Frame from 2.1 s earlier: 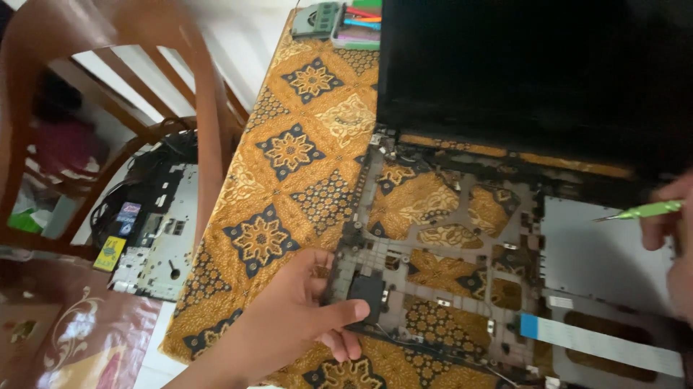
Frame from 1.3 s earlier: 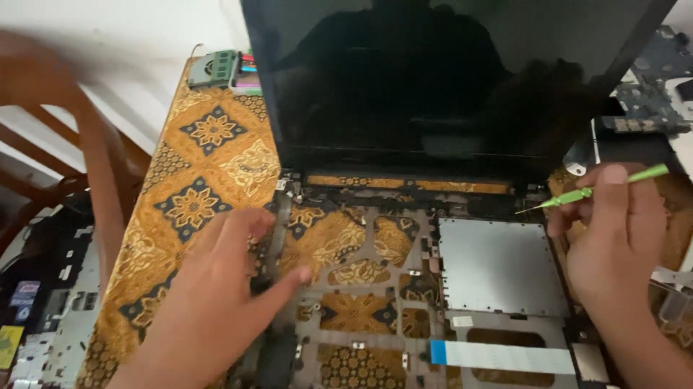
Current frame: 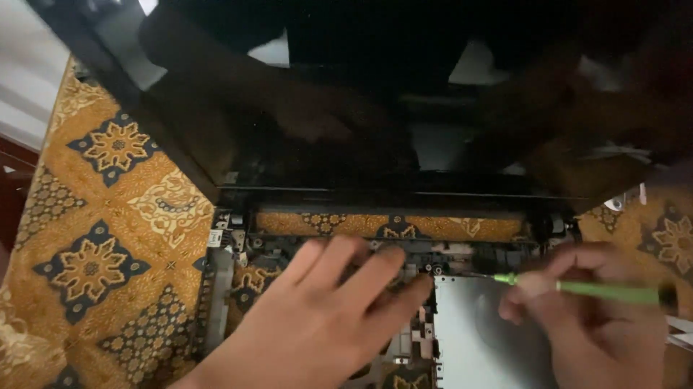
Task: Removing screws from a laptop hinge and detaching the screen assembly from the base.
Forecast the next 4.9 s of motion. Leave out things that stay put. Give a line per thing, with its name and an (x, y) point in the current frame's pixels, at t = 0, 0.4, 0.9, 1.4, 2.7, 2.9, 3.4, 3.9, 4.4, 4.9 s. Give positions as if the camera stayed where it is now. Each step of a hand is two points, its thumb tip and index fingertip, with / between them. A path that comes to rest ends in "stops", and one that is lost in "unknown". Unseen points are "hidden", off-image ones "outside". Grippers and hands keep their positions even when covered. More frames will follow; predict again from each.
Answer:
green precision screwdriver: (563, 286) (521, 333) (518, 332) (519, 330) (508, 333) (502, 331) (493, 331) (479, 327) stops
left hand: (412, 335)/(418, 286) (431, 306)/(428, 277) (435, 302)/(429, 275) (449, 339)/(432, 268) (443, 324)/(431, 264) (440, 330)/(433, 263) (444, 326)/(432, 262) (438, 332)/(432, 264) (437, 320)/(429, 265) (440, 326)/(434, 264)
right hand: (534, 270)/(531, 282) (505, 364)/(478, 310) (522, 371)/(481, 301) (508, 349)/(479, 302) (493, 347)/(476, 300) (478, 320)/(473, 293) (488, 330)/(466, 302) (453, 315)/(452, 300) (450, 320)/(445, 294) (452, 331)/(447, 294)

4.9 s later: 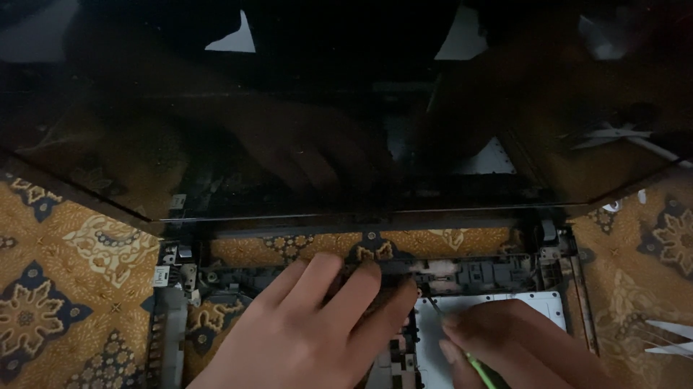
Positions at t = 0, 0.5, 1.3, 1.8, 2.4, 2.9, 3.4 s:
green precision screwdriver: (466, 352) (552, 345) (485, 352) (476, 355) (484, 321) (489, 315) (494, 300)
black laptop with stripped base: (366, 224) (372, 219) (386, 221) stops
short power jack cable with white connector: (179, 282) (179, 282) (254, 310) (298, 327) (275, 341) (253, 354) outside
left hand: (421, 366)/(412, 290) (394, 342)/(380, 313) (257, 336)/(261, 326) (263, 349)/(268, 347) (241, 364)/(244, 368) (210, 383)/(220, 373) outside
right hand: (440, 358)/(431, 318) (508, 332)/(495, 304) outside/(447, 363) outside/(436, 362) (446, 381)/(460, 352) (457, 369)/(461, 339) (459, 355)/(466, 321)

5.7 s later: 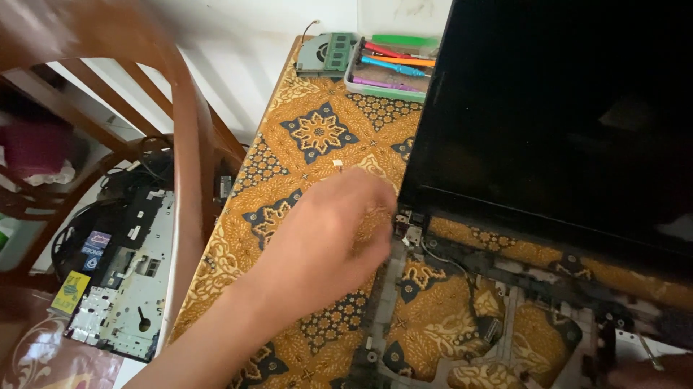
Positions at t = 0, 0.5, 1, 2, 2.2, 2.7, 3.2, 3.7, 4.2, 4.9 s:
green precision screwdriver: hidden outside (476, 306) (452, 285) (438, 287) (436, 295) (432, 294) (401, 304) hidden hidden
black laptop with stripped base: (568, 246) (580, 253) (597, 261) (583, 265) (587, 265) (593, 264) (612, 247) (607, 217) (615, 202) (631, 207)
left hand: (383, 226)/(386, 208) (404, 195)/(426, 187) (403, 244)/(391, 253) (380, 220)/(353, 249) (386, 215)/(415, 199) (389, 216)/(415, 201) (388, 216)/(413, 211) (384, 222)/(411, 202) (384, 218)/(410, 204) (382, 217)/(408, 215)

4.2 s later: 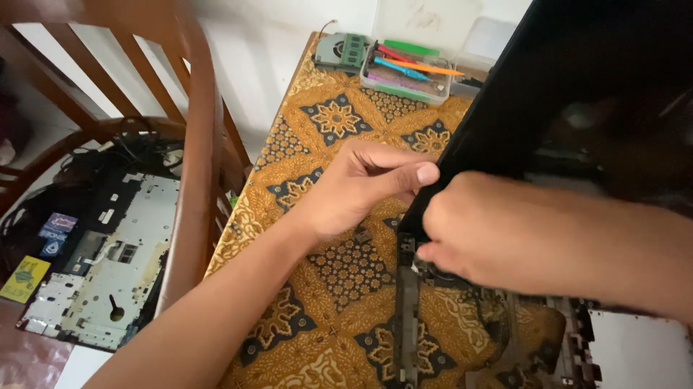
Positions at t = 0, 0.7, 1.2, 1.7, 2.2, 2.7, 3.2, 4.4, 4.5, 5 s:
black laptop with stripped base: (579, 189) (593, 198) (599, 196) (599, 203) (599, 201) (590, 196) (602, 191) (592, 195) (595, 188) (583, 192)
left hand: (429, 177)/(446, 168) (429, 175)/(446, 176) (430, 176)/(445, 182) (430, 175)/(445, 185) (429, 177)/(442, 187) (431, 176)/(440, 189) (431, 176)/(440, 194) (431, 180)/(426, 205) (430, 180)/(428, 203) (431, 181)/(437, 199)
right hand: (423, 254)/(483, 249) (434, 249)/(480, 268) (484, 254)/(492, 270) (435, 244)/(445, 246) (477, 257)/(488, 274) (475, 250)/(484, 256) (448, 255)/(509, 266) (436, 251)/(497, 258) (434, 242)/(481, 256) (484, 246)/(491, 262)

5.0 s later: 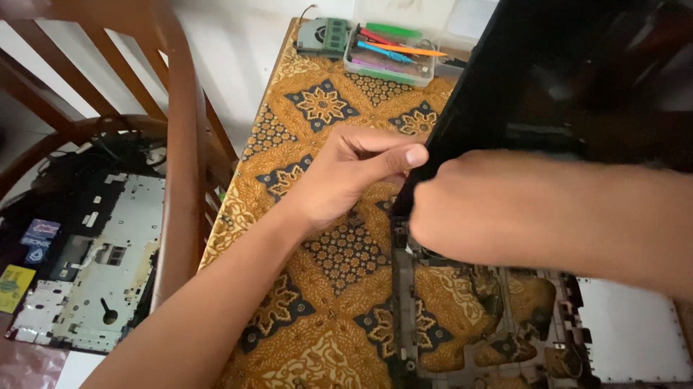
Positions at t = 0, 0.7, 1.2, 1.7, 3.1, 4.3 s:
black laptop with stripped base: (568, 153) (581, 158) (587, 164) (595, 162) (588, 171) (589, 179)
left hand: (420, 154)/(427, 172) (420, 152)/(429, 172) (418, 153)/(416, 178) (412, 153)/(425, 163) (411, 151)/(388, 175) (411, 154)/(406, 169)
right hand: (474, 218)/(482, 233) (478, 227)/(472, 227) (419, 231)/(478, 232) (427, 223)/(470, 220) (457, 233)/(466, 236) (437, 247)/(457, 228)

